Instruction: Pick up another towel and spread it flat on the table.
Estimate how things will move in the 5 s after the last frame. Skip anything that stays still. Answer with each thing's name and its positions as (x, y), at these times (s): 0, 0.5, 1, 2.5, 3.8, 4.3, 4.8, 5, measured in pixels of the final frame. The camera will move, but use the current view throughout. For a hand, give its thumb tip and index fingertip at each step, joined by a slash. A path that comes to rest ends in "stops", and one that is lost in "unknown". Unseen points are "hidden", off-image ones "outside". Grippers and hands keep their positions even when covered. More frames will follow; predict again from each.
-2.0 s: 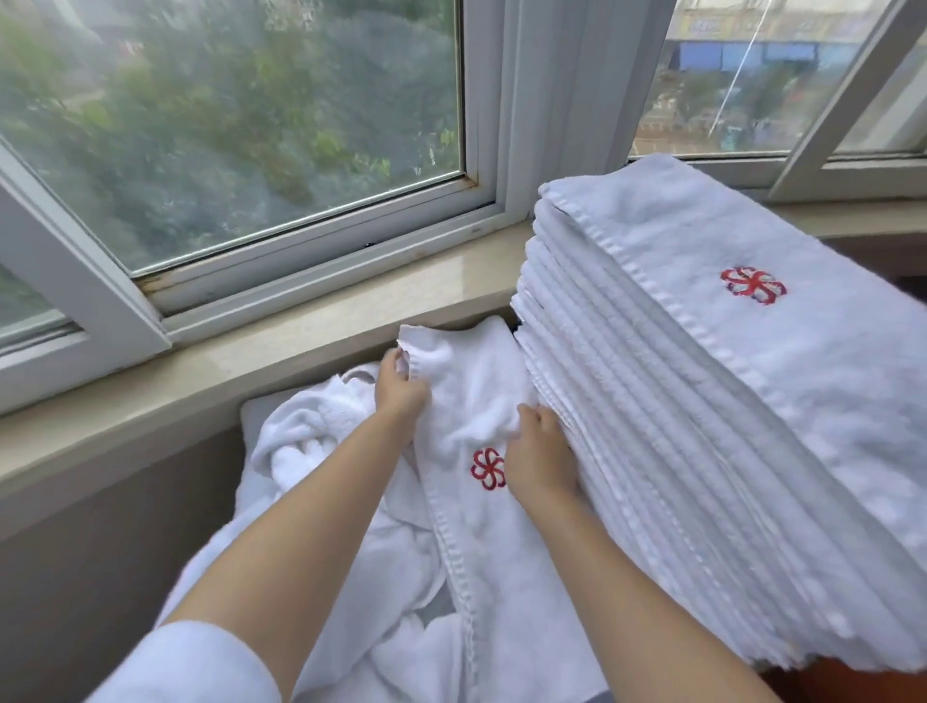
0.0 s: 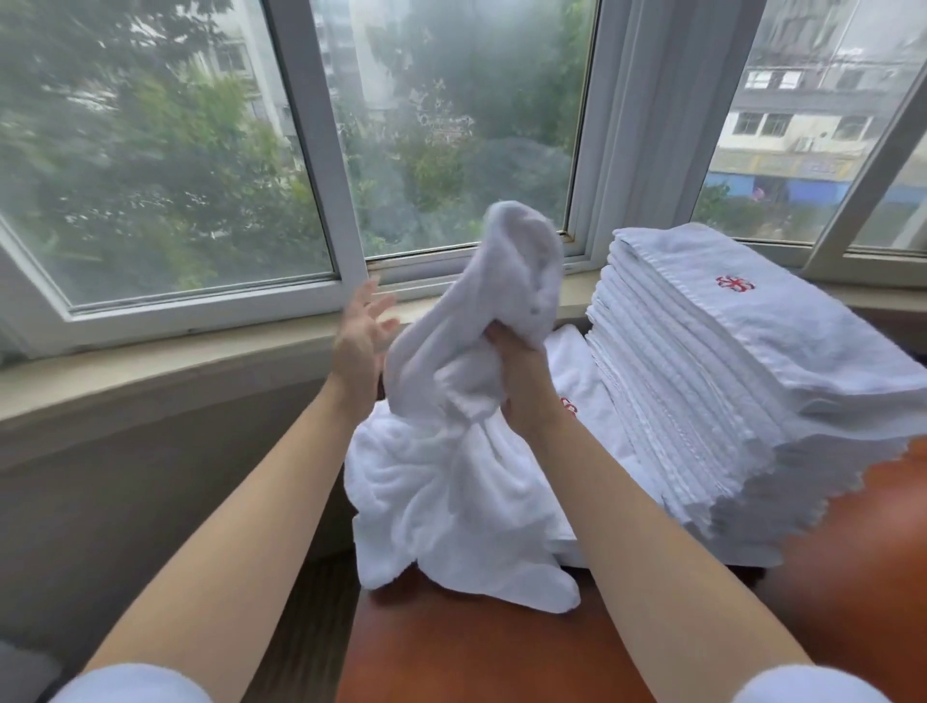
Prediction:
white towel with blue flower: (471, 333) (519, 465) (720, 629) outside outside outside (924, 538) (915, 524)
left hand: (403, 315)/(395, 278) (501, 456)/(497, 456) (803, 623)/(770, 596) outside outside unknown
right hand: (476, 314)/(474, 318) (568, 463)/(564, 467) (854, 666)/(821, 654) outside outside unknown

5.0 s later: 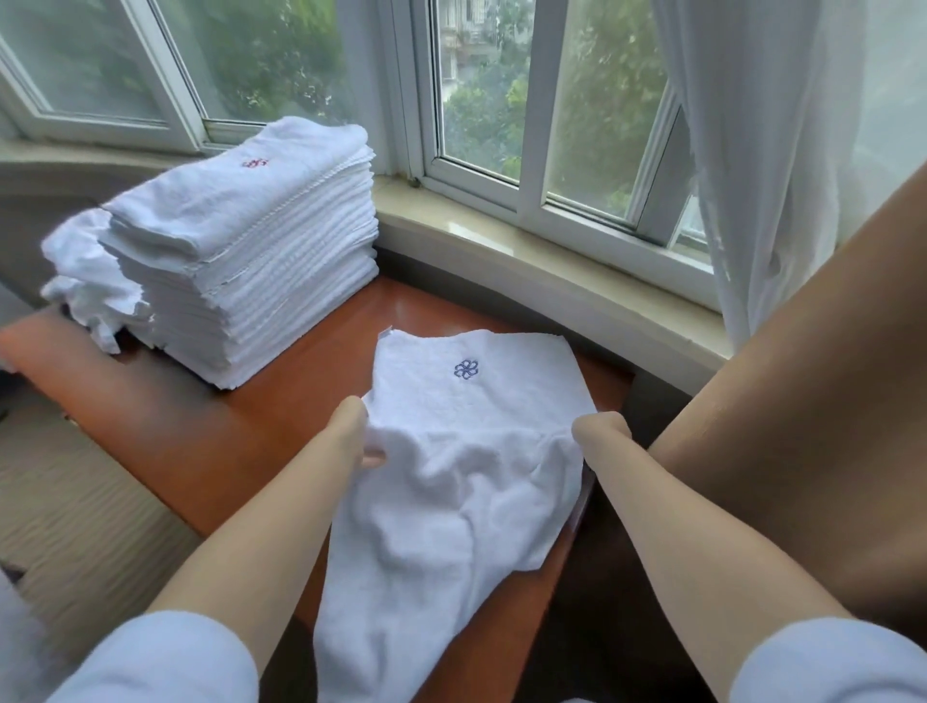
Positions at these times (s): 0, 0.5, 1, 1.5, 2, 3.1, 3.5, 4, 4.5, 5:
white towel with blue flower: (456, 471) (418, 263) (433, 476) (419, 478) (426, 479) (433, 484) (430, 485) (430, 475) (414, 443) (409, 363)
left hand: (369, 418)/(381, 418) (260, 285)/(246, 260) (307, 532)/(283, 543) (315, 437)/(280, 440) (346, 388)/(341, 381) (328, 391)/(320, 407) (331, 376)/(320, 391) (309, 365)/(313, 383) (220, 307)/(227, 337) (125, 266)/(128, 277)
right hand: (576, 438)/(579, 417) (624, 265)/(652, 259) (563, 506)/(575, 508) (536, 455)/(570, 445) (510, 401)/(543, 396) (555, 376)/(554, 387) (530, 365)/(529, 380) (583, 369)/(586, 380) (592, 311)/(588, 308) (655, 242)/(622, 241)

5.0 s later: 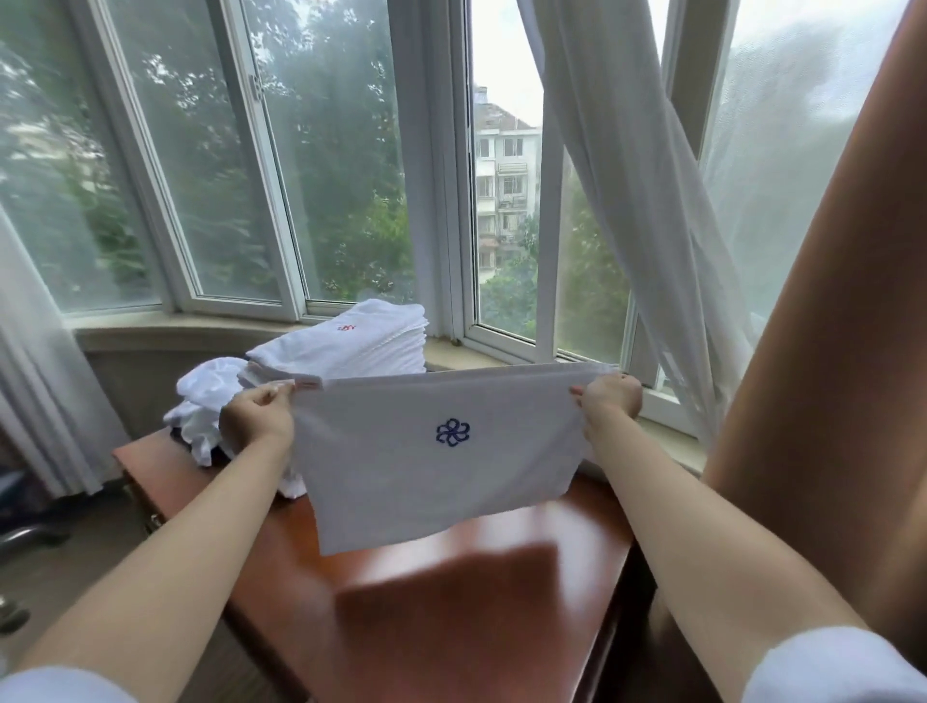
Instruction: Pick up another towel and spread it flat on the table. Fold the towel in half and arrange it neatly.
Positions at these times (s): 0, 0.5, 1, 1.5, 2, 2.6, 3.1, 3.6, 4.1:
white towel with blue flower: (446, 452) (448, 494) (439, 454) (459, 542) (464, 545) (419, 559) (234, 593) (144, 511) (149, 375)
left hand: (285, 379)/(280, 387) (312, 389)/(314, 394) (301, 440)/(291, 439) (326, 509)/(327, 507) (373, 532)/(358, 510) (335, 512)/(337, 517) (161, 527)/(158, 528) (116, 452)/(113, 452) (148, 346)/(132, 344)
right hand: (618, 374)/(596, 374) (576, 392)/(577, 383) (595, 440)/(586, 427) (591, 489)/(585, 486) (559, 530)/(581, 525) (489, 511)/(486, 511) (297, 498)/(302, 494) (191, 437)/(201, 439) (182, 351)/(186, 351)

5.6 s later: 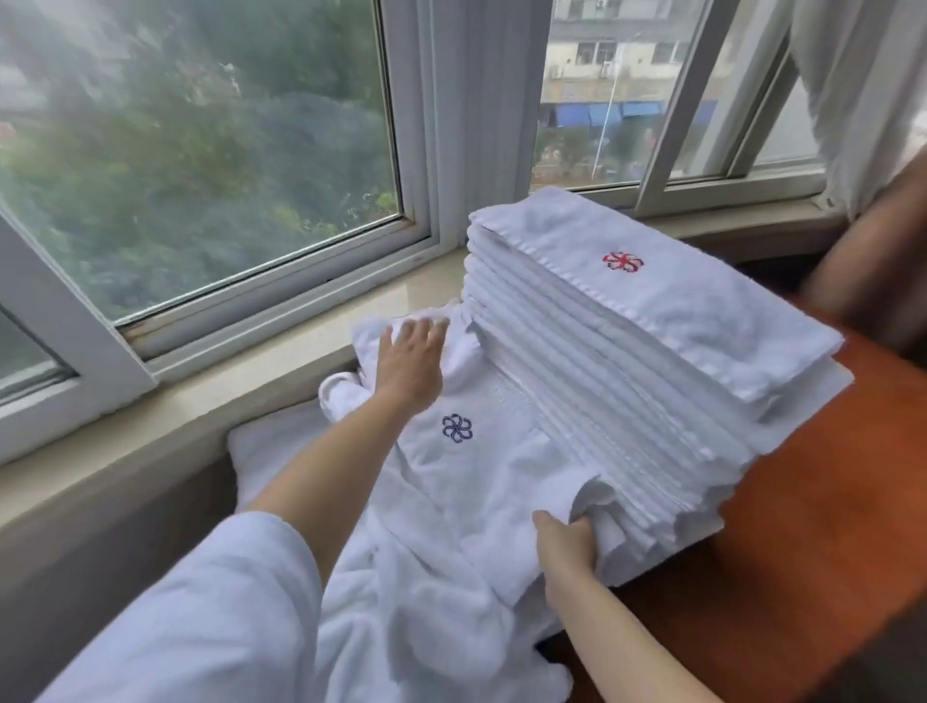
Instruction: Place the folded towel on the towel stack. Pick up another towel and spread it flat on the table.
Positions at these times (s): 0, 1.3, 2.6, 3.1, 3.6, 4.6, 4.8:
white towel with blue flower: (420, 558) (420, 558) outside outside outside outside outside
crumpled white towel: (355, 623) (355, 623) outside (279, 648) (389, 644) hidden hidden
left hand: (427, 358)/(439, 317) (440, 478)/(460, 443) (329, 619)/(318, 577) (393, 549)/(399, 517) outside (891, 313)/(884, 314) (895, 293)/(892, 297)
right hand: (542, 511)/(563, 498) (518, 538)/(540, 490) (544, 584)/(524, 616) unknown

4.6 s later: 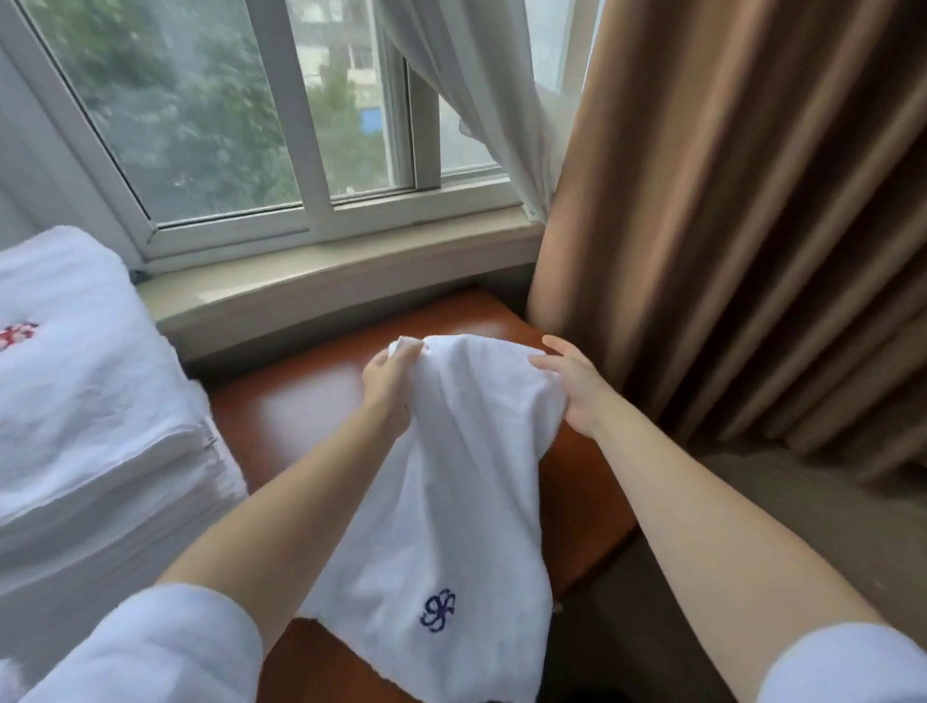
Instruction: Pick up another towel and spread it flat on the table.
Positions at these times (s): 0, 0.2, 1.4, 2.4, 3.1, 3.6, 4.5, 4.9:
white towel with blue flower: (456, 507) (486, 474) (570, 337) (521, 402) (449, 449) (443, 444) (480, 424) (479, 407)
left hand: (427, 350)/(421, 351) (454, 322)/(451, 327) (523, 284)/(556, 305) (388, 457)/(441, 456) (370, 484)/(325, 512) (465, 486)/(440, 525) (547, 476)/(553, 507) (557, 471)/(546, 473)
right hand: (522, 363)/(535, 342) (524, 395)/(507, 376) (568, 232)/(566, 196) (488, 259)/(472, 250) (377, 349)/(358, 339) (458, 351)/(457, 337) (525, 343)/(515, 336) (512, 323)/(513, 333)

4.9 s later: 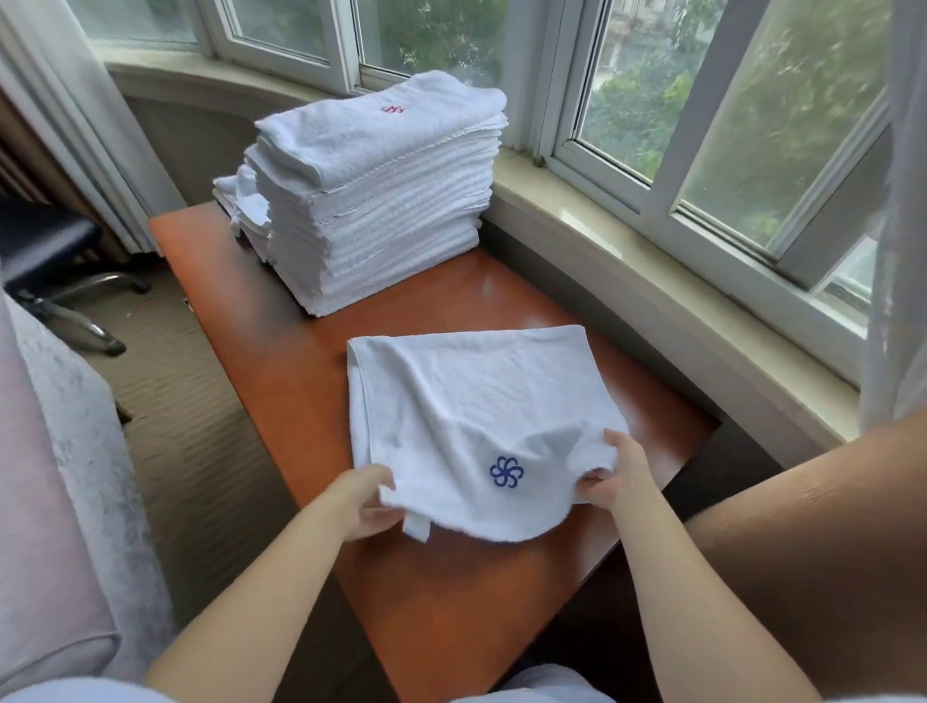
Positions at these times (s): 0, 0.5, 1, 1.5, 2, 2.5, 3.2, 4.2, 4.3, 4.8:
white towel with blue flower: (485, 428) (474, 364) (474, 416) (483, 414) (486, 422) (480, 444) (480, 441) (468, 456) (468, 450) (460, 362)
left hand: (392, 494)/(396, 487) (361, 387)/(362, 377) (365, 462)/(357, 471) (406, 443)/(417, 451) (310, 419)/(309, 418) (340, 522)/(340, 528) (369, 489)/(363, 492) (313, 497)/(316, 521) (323, 464)/(325, 476) (177, 273)/(203, 279)
right hand: (586, 430)/(577, 436) (590, 367)/(591, 364) (570, 442)/(569, 454) (598, 485)/(602, 475) (674, 427)/(654, 428) (639, 517)/(628, 513) (622, 508)/(624, 508) (619, 516)/(616, 517) (600, 484)/(598, 482) (730, 258)/(727, 279)

